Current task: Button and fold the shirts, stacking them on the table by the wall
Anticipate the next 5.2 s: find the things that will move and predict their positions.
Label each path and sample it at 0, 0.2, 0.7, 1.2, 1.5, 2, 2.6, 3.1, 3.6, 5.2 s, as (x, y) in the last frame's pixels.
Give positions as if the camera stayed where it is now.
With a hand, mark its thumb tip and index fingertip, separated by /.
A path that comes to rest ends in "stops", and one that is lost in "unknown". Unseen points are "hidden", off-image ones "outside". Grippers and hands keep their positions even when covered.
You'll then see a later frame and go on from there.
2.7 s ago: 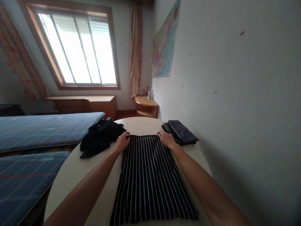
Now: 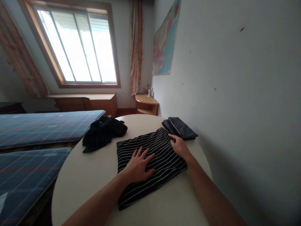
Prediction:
black shirt with white stripes: (149, 161) (149, 160) (143, 164) (137, 166) (136, 167) (141, 169) (141, 167) (152, 156) (154, 155) (179, 127)
left hand: (155, 171)/(155, 154) (150, 160)/(150, 153) (127, 139)/(129, 143) (123, 137)/(122, 139) (123, 140)/(121, 136) (125, 141)/(121, 135) (129, 147)/(124, 141) (138, 152)/(133, 140) (141, 153)/(142, 142) unknown
right hand: (172, 140)/(168, 134) (170, 137)/(166, 130) (150, 133)/(144, 125) (114, 174)/(114, 154) (117, 171)/(117, 156) (135, 161)/(131, 157) (149, 152)/(154, 153) (159, 145)/(163, 144) (162, 149)/(158, 140) (183, 122)/(182, 123)

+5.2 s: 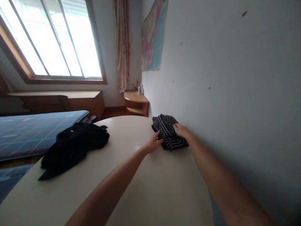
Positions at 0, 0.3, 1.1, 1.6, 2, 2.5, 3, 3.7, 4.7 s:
plain black collared shirt: (84, 138) (84, 138) (84, 138) (84, 138) (84, 138) (85, 138) (94, 145) (91, 141) (115, 158)
right hand: (174, 125)/(173, 125) (166, 128)/(171, 125) (143, 150)/(143, 147) (143, 152)/(143, 148) (143, 152)/(143, 147) (143, 153)/(143, 148) (144, 155)/(144, 145) (140, 158)/(140, 145) (132, 177)/(128, 155)

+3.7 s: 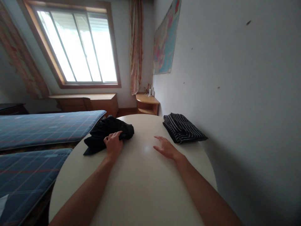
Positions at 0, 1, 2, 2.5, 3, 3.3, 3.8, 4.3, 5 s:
plain black collared shirt: (116, 130) (134, 144) (141, 143) (144, 150) (144, 157) (145, 165) (144, 166) (145, 163) (142, 161)
left hand: (120, 139)/(123, 132) (136, 146)/(137, 138) (135, 143)/(138, 139) (142, 154)/(145, 144) (142, 161)/(143, 160) (144, 155)/(142, 161) (141, 141)/(139, 138) (138, 140)/(140, 135) (135, 145)/(134, 133)
right hand: (154, 146)/(154, 136) (148, 159)/(145, 142) (153, 148)/(152, 146) (155, 142)/(153, 140) (156, 146)/(157, 150) (161, 135)/(160, 140) (155, 143)/(155, 132) (163, 133)/(163, 130) (161, 136)/(161, 134)

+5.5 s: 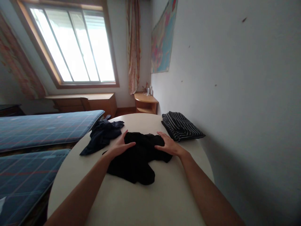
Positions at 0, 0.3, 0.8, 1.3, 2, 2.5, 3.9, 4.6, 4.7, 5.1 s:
plain black collared shirt: (138, 154) (138, 154) (137, 147) (136, 145) (136, 146) (137, 146) (137, 143) (134, 142) stops
left hand: (134, 142)/(129, 130) (130, 145)/(132, 133) (134, 142)/(134, 140) (134, 166)/(136, 161) (125, 139)/(123, 136) (126, 143)/(125, 138) (116, 136)/(106, 124) (114, 130)/(109, 122) unknown
right hand: (155, 147)/(156, 132) (161, 144)/(161, 139) (156, 146)/(156, 142) (157, 141)/(156, 139) (160, 138)/(158, 131) (160, 136)/(159, 136) (172, 129)/(169, 127) (154, 139)/(150, 138) (162, 132)/(160, 130) (178, 127)/(176, 124)

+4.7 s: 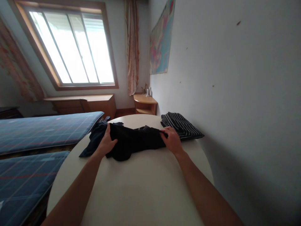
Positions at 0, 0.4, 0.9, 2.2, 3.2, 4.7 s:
plain black collared shirt: (135, 140) (134, 142) (134, 142) (140, 159) (145, 173) (141, 170)
right hand: (161, 133)/(159, 131) (177, 128)/(175, 125) (173, 130)/(170, 126) (155, 141)/(152, 136) (153, 187)/(148, 162) (141, 132)/(142, 131)

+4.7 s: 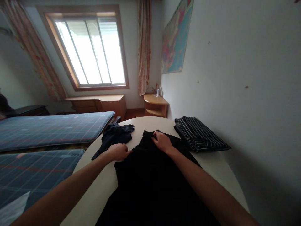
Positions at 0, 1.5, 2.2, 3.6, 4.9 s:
plain black collared shirt: (153, 182) (150, 172) (153, 177) (150, 171) (151, 178)
left hand: (131, 151)/(126, 155) (138, 148)/(139, 137) (147, 156)/(145, 145) (140, 144)/(141, 141) (141, 156)/(140, 150)
right hand: (152, 138)/(153, 136) (149, 135)/(150, 129) (172, 141)/(172, 141) (156, 141)/(158, 138) (155, 149)/(156, 145)

